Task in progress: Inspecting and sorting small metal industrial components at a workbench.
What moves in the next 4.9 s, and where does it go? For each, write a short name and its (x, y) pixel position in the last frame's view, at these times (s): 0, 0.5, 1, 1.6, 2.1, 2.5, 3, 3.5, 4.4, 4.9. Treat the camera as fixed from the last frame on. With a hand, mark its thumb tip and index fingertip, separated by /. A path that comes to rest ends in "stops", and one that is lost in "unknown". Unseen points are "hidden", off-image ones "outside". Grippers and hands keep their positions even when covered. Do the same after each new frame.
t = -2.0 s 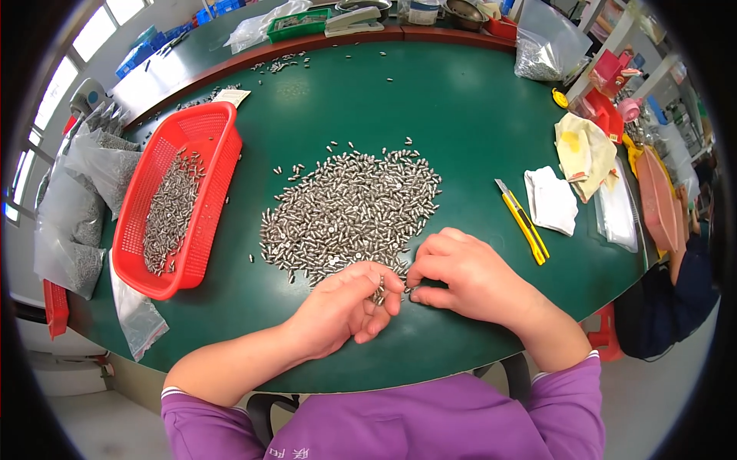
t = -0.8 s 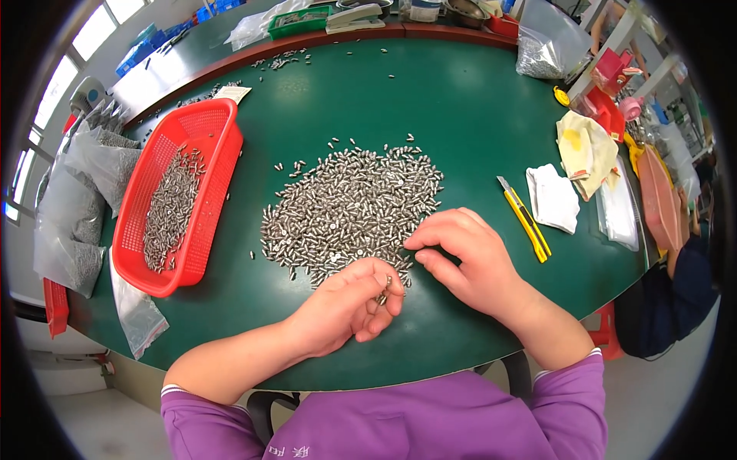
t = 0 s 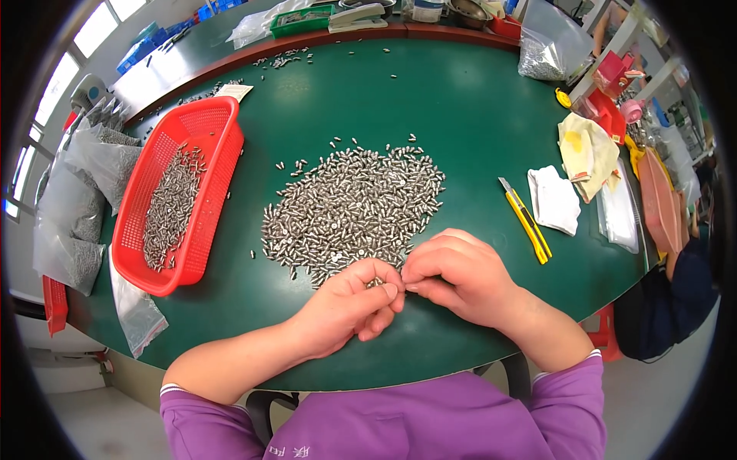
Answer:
small metal pin: hidden hidden hidden hidden hidden hidden (413, 250) (406, 276) (392, 279) hidden
left hand: (395, 286)/(398, 286) (393, 283)/(398, 288) (378, 273)/(392, 285) (385, 284)/(386, 284) (391, 278)/(399, 283) (382, 275)/(397, 283) (384, 286)/(400, 281) (381, 274)/(398, 277) (390, 282)/(401, 278) (386, 283)/(397, 277)
right hand: (413, 286)/(415, 274) (410, 278)/(403, 264) (419, 263)/(417, 252) (400, 287)/(400, 276) (407, 281)/(398, 271) (429, 245)/(423, 236) (427, 256)/(424, 245) (412, 278)/(412, 267) (428, 247)/(420, 231) (416, 266)/(416, 257)

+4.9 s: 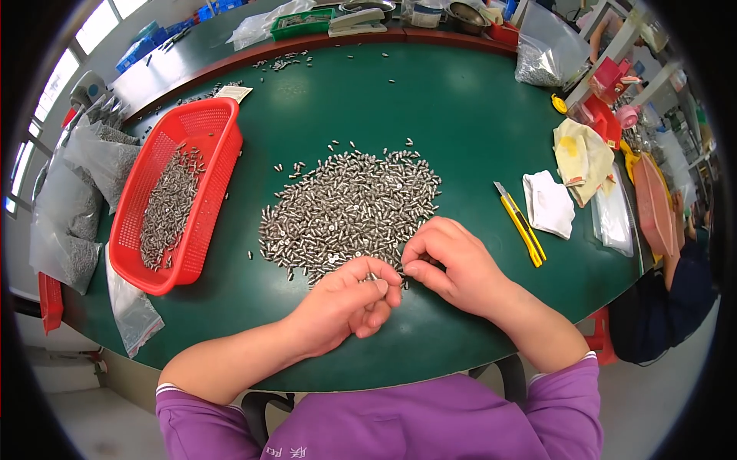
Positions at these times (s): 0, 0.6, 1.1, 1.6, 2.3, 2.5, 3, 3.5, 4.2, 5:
small metal pin: hidden hidden hidden hidden hidden (415, 249) (403, 269) (390, 280) hidden hidden
right hand: (413, 268)/(413, 259) (419, 255)/(412, 242) (429, 250)/(425, 238) (427, 251)/(423, 242) (429, 250)/(427, 237) (430, 250)/(428, 241) (413, 271)/(414, 262) (423, 254)/(422, 241) (413, 264)/(418, 255) (420, 253)/(417, 242)

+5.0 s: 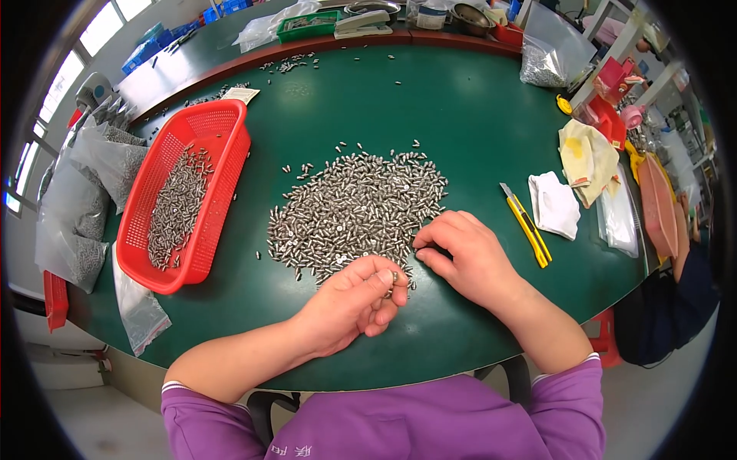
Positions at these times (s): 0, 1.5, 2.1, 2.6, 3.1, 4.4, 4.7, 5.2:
right hand: (426, 254)/(424, 243) (428, 254)/(426, 245) (421, 269)/(416, 255) (432, 248)/(432, 235) (430, 247)/(431, 236) (425, 258)/(425, 248) (415, 266)/(415, 257) (430, 248)/(425, 232)

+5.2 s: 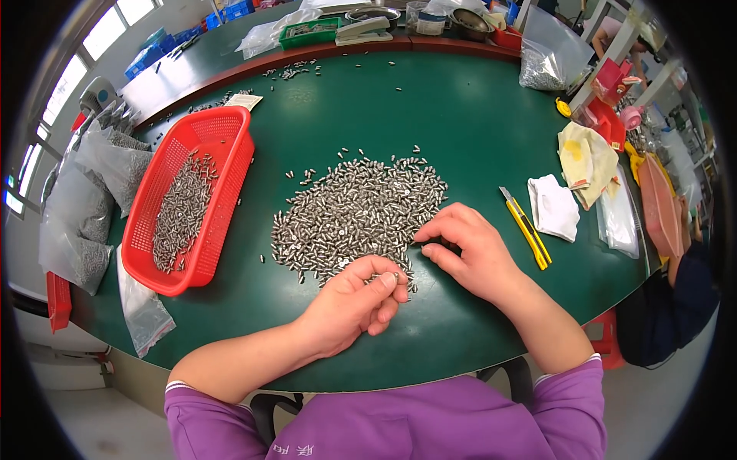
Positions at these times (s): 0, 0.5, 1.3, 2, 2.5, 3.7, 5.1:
left hand: (391, 275)/(401, 276) (385, 275)/(401, 277) (400, 288)/(403, 281) (388, 274)/(406, 280) (388, 278)/(404, 278) (394, 280)/(400, 275) (393, 281)/(401, 278)
right hand: (431, 251)/(426, 236) (434, 250)/(430, 237) (416, 285)/(408, 274) (430, 251)/(425, 238) (427, 254)/(427, 243) (415, 270)/(408, 260) (416, 270)/(416, 262)

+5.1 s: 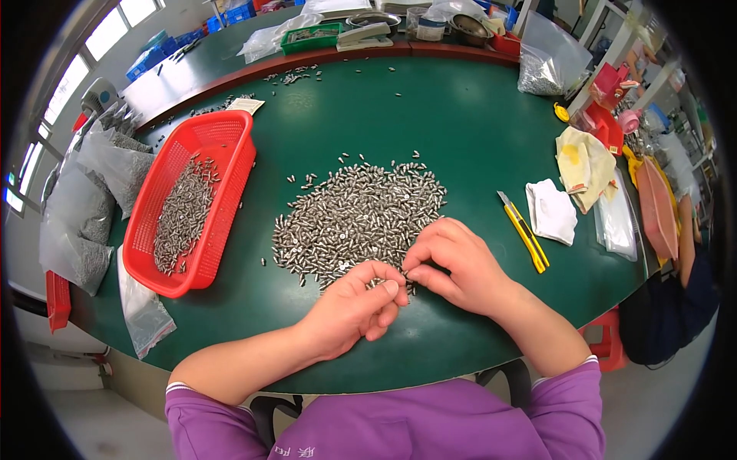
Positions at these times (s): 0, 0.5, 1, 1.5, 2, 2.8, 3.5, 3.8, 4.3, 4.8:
left hand: (393, 284)/(400, 281) (385, 273)/(397, 283) (387, 283)/(400, 282) (379, 272)/(395, 282) (396, 285)/(404, 275) (387, 283)/(395, 280) (383, 275)/(397, 279) (390, 283)/(398, 278) stops
right hand: (415, 273)/(415, 266) (421, 263)/(417, 252) (427, 249)/(425, 239) (435, 242)/(434, 233) (405, 283)/(400, 276) (422, 253)/(413, 240) (423, 261)/(423, 253) (425, 260)/(424, 251) (420, 260)/(412, 249) (419, 264)/(416, 255)

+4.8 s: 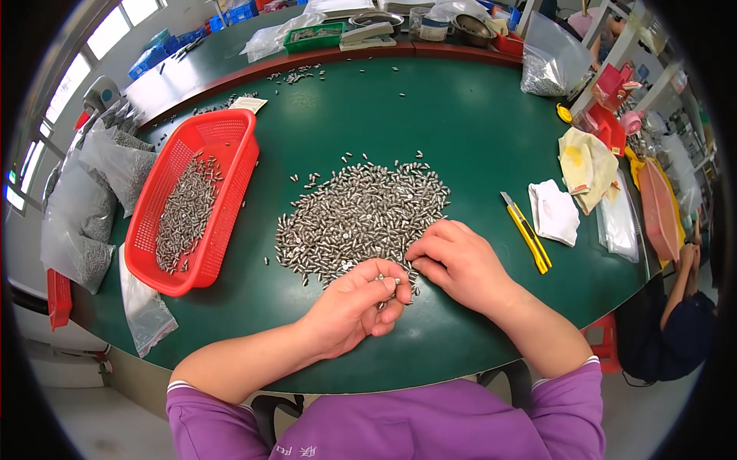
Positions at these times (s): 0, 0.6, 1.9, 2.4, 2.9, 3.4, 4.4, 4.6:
right hand: (422, 264)/(418, 255) (431, 261)/(430, 251) (419, 261)/(414, 253) (415, 264)/(416, 256) (400, 291)/(397, 280) (407, 287)/(406, 278) (405, 295)/(401, 287) (403, 299)/(401, 290)

